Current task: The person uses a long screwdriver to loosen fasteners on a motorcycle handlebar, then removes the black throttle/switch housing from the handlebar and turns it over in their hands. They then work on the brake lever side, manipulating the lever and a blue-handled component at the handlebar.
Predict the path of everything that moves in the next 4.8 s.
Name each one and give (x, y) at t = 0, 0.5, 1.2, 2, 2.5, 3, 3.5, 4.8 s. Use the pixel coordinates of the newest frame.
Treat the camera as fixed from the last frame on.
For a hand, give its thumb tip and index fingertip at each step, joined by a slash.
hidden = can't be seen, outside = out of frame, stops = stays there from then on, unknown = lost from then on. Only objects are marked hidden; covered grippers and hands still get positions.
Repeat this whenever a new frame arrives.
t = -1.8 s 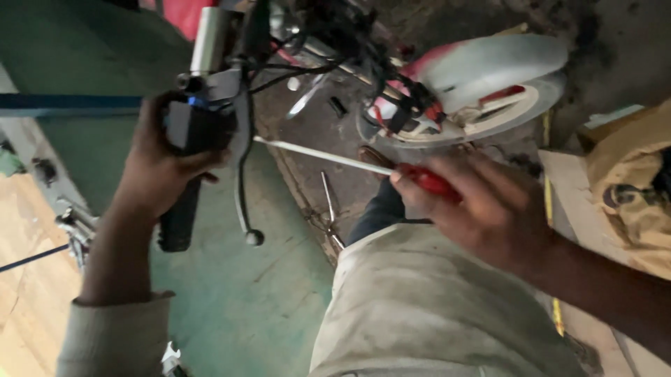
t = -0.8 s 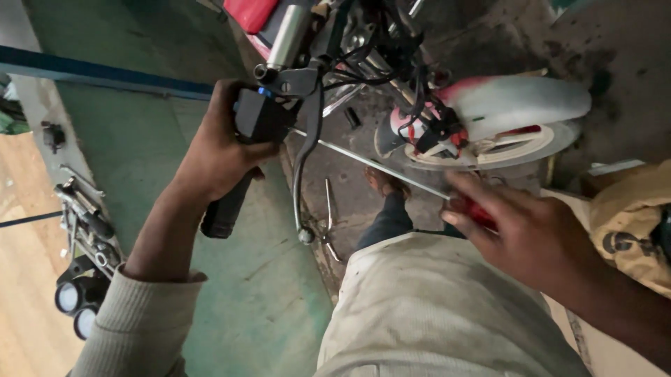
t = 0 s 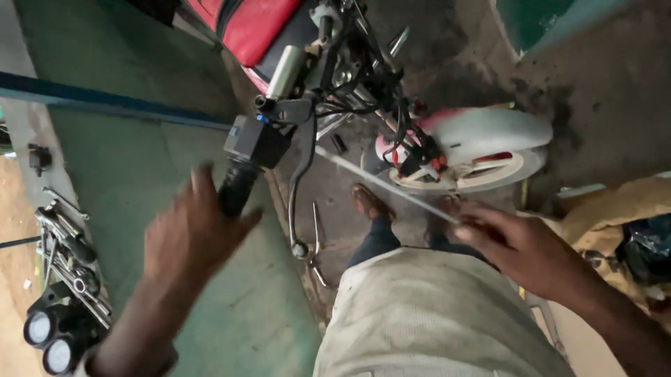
long red-handled screwdriver: (409, 197) (472, 192) (468, 198) (393, 182) (399, 174) (398, 186) (412, 183) (453, 164)
black throttle grip with blue-button switch housing: (245, 168) (246, 177) (253, 138) (247, 134) (253, 135) (257, 132) (257, 134) (275, 130)
left hand: (262, 214)/(206, 165) (242, 198)/(226, 181) (281, 142)/(238, 126) (278, 138)/(232, 121) (282, 138)/(230, 126) (285, 147)/(242, 121) (291, 146)/(244, 127) (295, 142)/(248, 103)
right hand: (457, 234)/(461, 220) (514, 240)/(519, 220) (499, 239)/(509, 218) (449, 228)/(452, 188) (467, 218)/(465, 180) (455, 228)/(449, 207) (472, 228)/(488, 196) (510, 213)/(510, 180)

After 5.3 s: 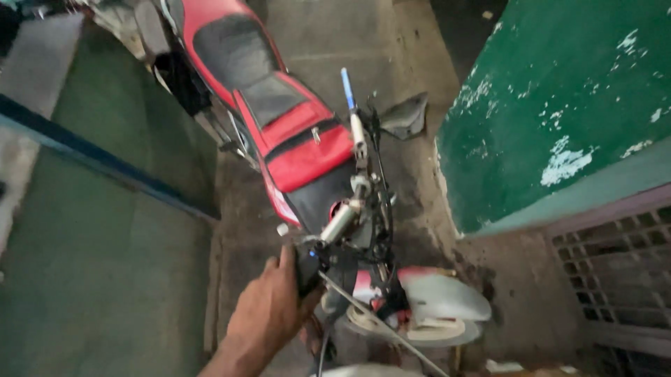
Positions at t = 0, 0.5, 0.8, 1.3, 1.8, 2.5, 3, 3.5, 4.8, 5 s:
long red-handled screwdriver: (419, 335) (419, 344) (418, 349) (468, 362) outside outside outside outside outside outside
motorcycle handlebar and front fork assembly: (361, 188) (361, 188) (361, 188) (361, 188) (361, 188) (392, 199) (395, 206) (352, 201) (344, 208) (343, 209)
black throttle grip with blue-button switch housing: (304, 270) (299, 282) (296, 304) (289, 320) (283, 329) (252, 251) (253, 238) (224, 254) (238, 177) (239, 170)
left hand: (319, 290)/(289, 258) (313, 302)/(288, 262) (310, 327)/(271, 251) (271, 312)/(261, 314) (264, 335)/(248, 308) (252, 311)/(239, 232) (246, 281)/(245, 220) (241, 302)/(234, 238) unknown

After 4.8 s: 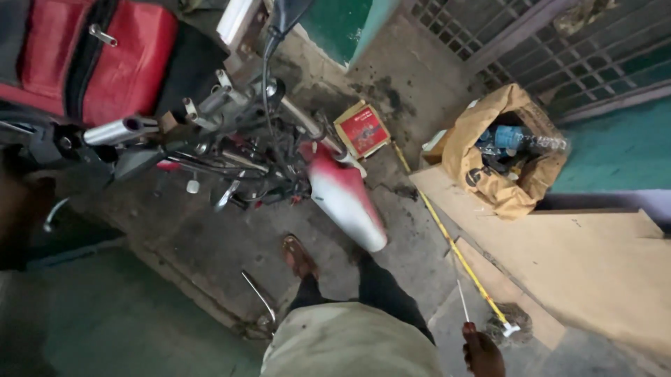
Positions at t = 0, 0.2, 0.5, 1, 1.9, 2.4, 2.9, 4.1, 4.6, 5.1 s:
long red-handled screwdriver: (463, 306) (466, 298) (499, 240) (464, 141) (306, 94) (372, 113) (402, 150) (437, 167) (394, 158) (374, 166)
motorcycle handlebar and front fork assembly: (205, 102) (207, 104) (186, 135) stops
black throttle grip with blue-button switch housing: (39, 163) (28, 153) (21, 165) stops
right hand: (464, 324)/(463, 341) (471, 315)/(459, 320) (491, 266)/(491, 264) (462, 172)/(462, 171) (330, 129)/(328, 110) (370, 153)/(377, 150) (402, 181)/(409, 179) (441, 197)/(448, 194) (401, 200)/(402, 191) (380, 215)/(373, 200)

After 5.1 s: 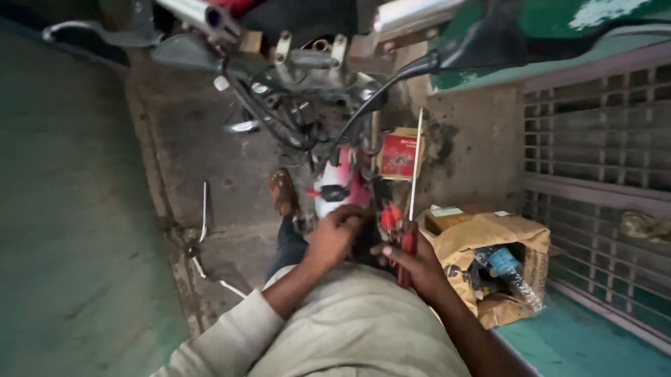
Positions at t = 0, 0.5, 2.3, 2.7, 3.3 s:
long red-handled screwdriver: (412, 204) (465, 208) hidden hidden outside
motorcycle handlebar and front fork assembly: (310, 61) (310, 61) (310, 61) (310, 61) (327, 58)
black rubber lever cover: (482, 47) (482, 47) (482, 47) (482, 47) (501, 31)
left hand: (356, 220)/(362, 213) (404, 240)/(412, 214) (346, 156)/(332, 146) (453, 79)/outside (512, 70)/outside
right hand: (389, 250)/(388, 232) (460, 261)/(453, 245) unknown

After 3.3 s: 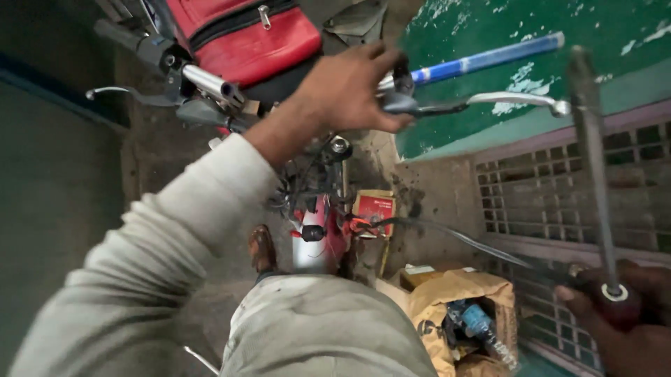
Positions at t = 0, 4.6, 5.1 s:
black rubber lever cover: (393, 103) (316, 123) (316, 123)
left hand: (407, 127)/(403, 57) (316, 212)/(315, 204) (327, 199)/(319, 199)

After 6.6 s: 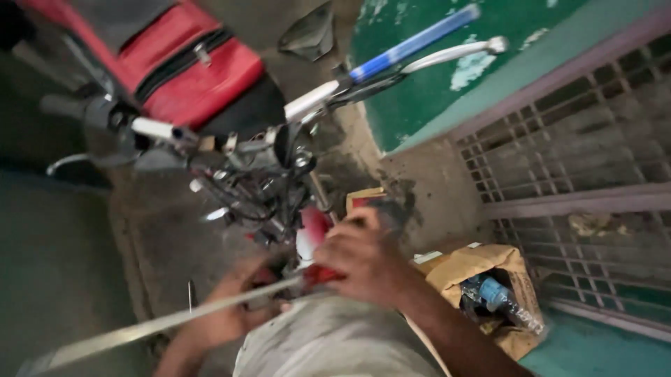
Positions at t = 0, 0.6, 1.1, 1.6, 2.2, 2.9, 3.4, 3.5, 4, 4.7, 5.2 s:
long red-handled screwdriver: (210, 309) (436, 220) (497, 182) (498, 178) (510, 159) (446, 136) (434, 150) (448, 135) (418, 96) (439, 154) (432, 124)
black switch housing with cable and red connectors: (386, 217) (380, 257) (371, 231) (377, 199) (402, 185) (382, 175) (410, 138) (430, 126) (383, 78) (396, 94) (393, 84)
left hand: (287, 305)/(286, 250) (318, 311)/(323, 281) (385, 266)/(359, 194) (390, 222)/(361, 175) (373, 157)/(409, 185) (363, 238)/(357, 220) (271, 254)/(268, 242) (273, 267)/(271, 257) (335, 58)/(318, 49) (389, 87)/(405, 79) (382, 65)/(402, 49)
right hand: (319, 278)/(315, 261) (410, 254)/(408, 250) (402, 240)/(422, 227) (413, 228)/(430, 217) (431, 207)/(439, 199) (399, 181)/(402, 170) (428, 130)/(422, 130) (448, 110)/(440, 107) (397, 88)/(398, 78) (446, 126)/(437, 129) (435, 98)/(424, 90)

